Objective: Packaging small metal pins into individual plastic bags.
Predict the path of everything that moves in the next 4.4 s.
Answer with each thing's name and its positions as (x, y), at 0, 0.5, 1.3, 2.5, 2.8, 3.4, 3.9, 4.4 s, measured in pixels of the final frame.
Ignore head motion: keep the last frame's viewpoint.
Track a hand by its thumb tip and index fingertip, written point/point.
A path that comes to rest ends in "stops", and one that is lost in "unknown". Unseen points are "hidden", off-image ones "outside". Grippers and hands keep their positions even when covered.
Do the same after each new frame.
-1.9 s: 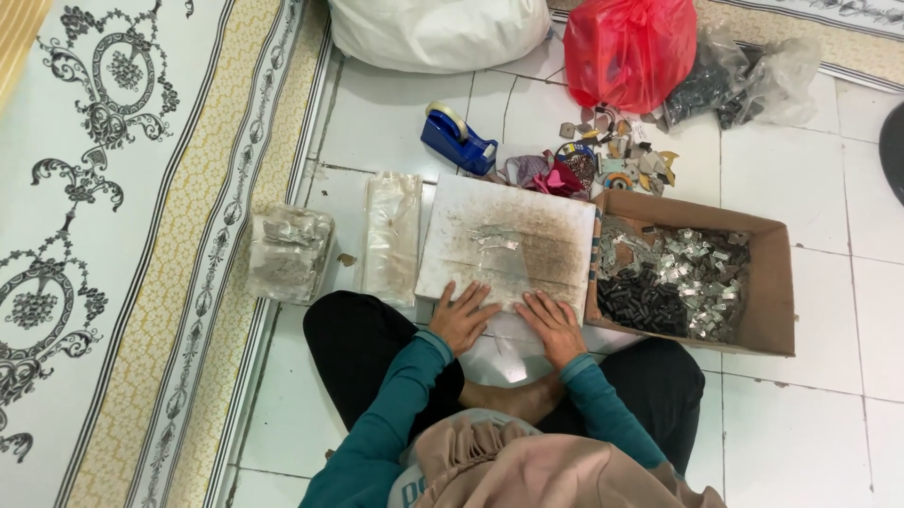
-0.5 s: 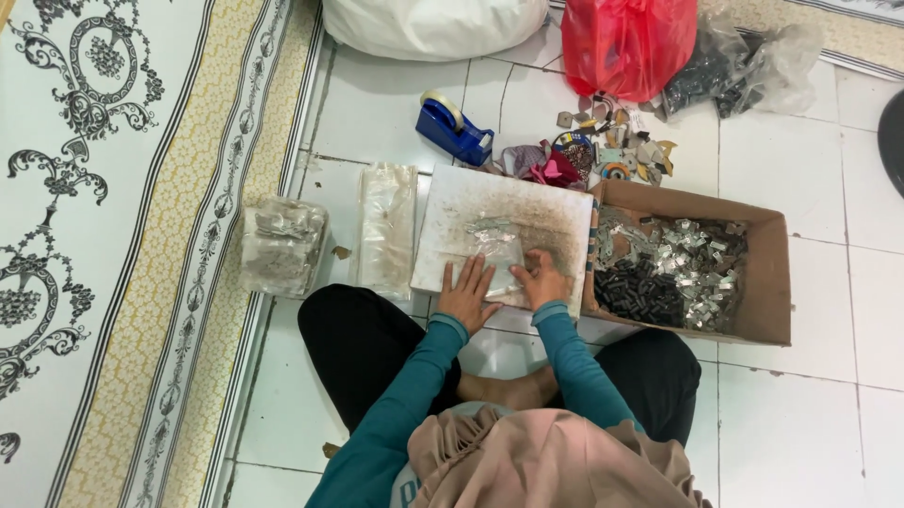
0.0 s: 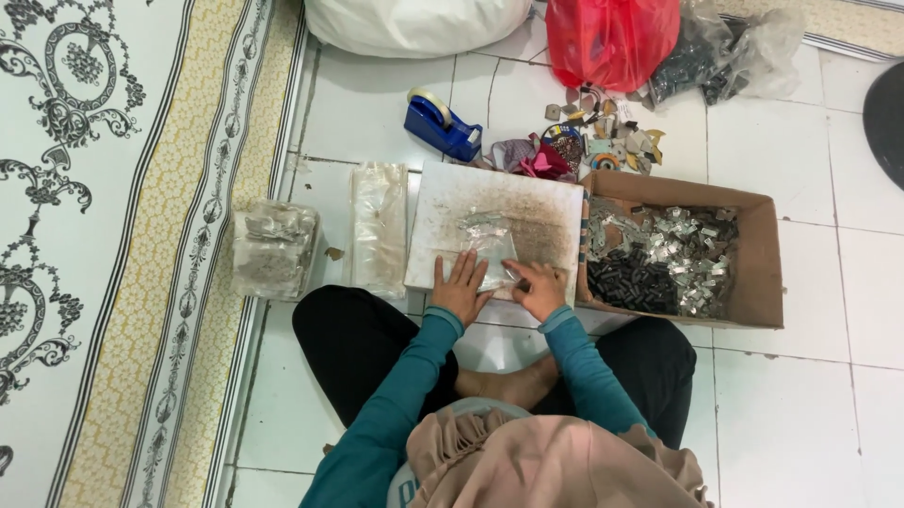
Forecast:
left hand: (493, 292)/(486, 262) (485, 293)/(484, 269) (475, 277)/(474, 275) (478, 266)/(485, 256) (474, 267)/(481, 256) (466, 255)/(471, 239) (489, 262)/(492, 243) (496, 274)/(493, 243)
right hand: (510, 292)/(505, 261) (511, 272)/(504, 254) (512, 265)/(516, 267) (501, 273)/(503, 245) (509, 256)/(502, 246) (502, 242)/(509, 247) (501, 234)/(511, 245) (500, 233)/(517, 233)

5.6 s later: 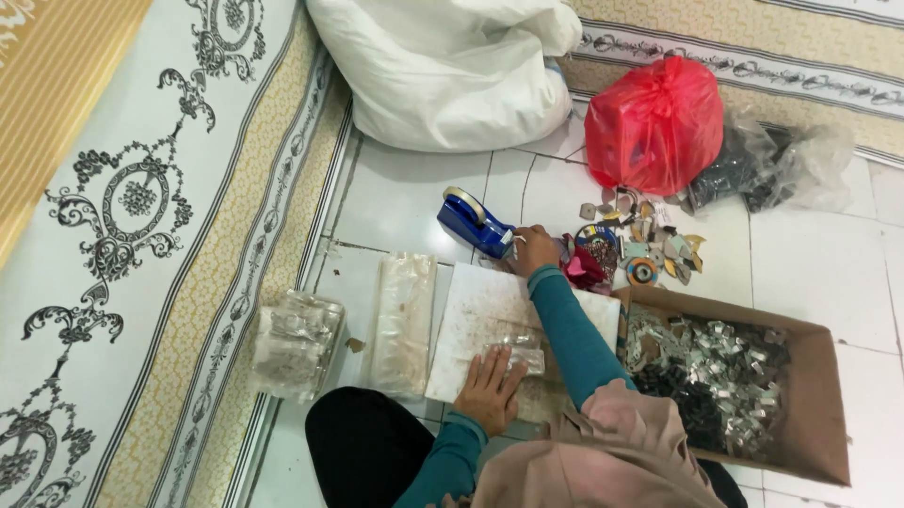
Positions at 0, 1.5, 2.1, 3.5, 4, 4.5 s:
piece of clear adhesive tape: (514, 240) (518, 236) (526, 254) (518, 342) (521, 344) hidden
right hand: (519, 241)/(515, 234) (516, 237)/(523, 240) (536, 254)/(542, 262) (520, 351)/(523, 345) (523, 352)/(536, 342) (518, 343)/(542, 340)

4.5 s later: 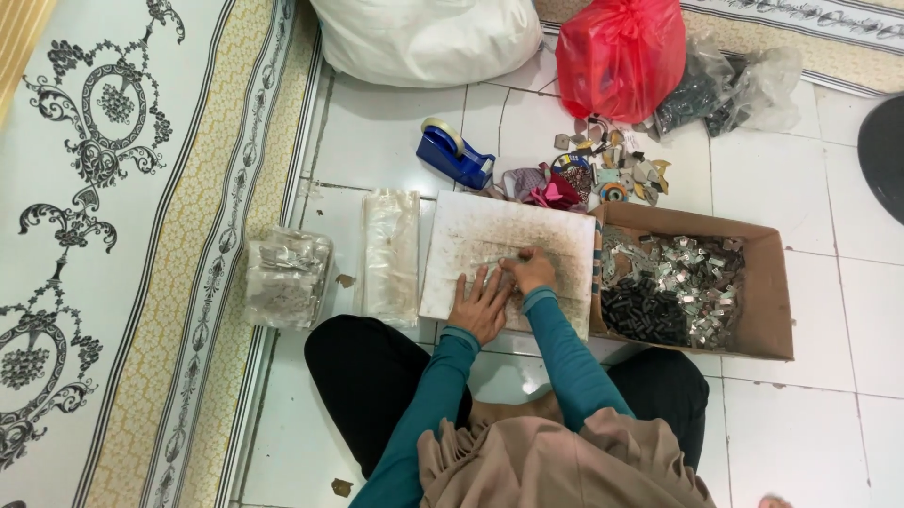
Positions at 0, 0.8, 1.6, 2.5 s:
small clear plastic bag of metal pins: (500, 271) (507, 274) (416, 312) (271, 268)
left hand: (503, 304)/(512, 283) (505, 295)/(510, 270) (418, 293)/(414, 296) (255, 283)/(225, 277)
right hand: (500, 259)/(522, 256) (518, 276)/(522, 279) (416, 300)/(422, 291) (290, 260)/(286, 255)

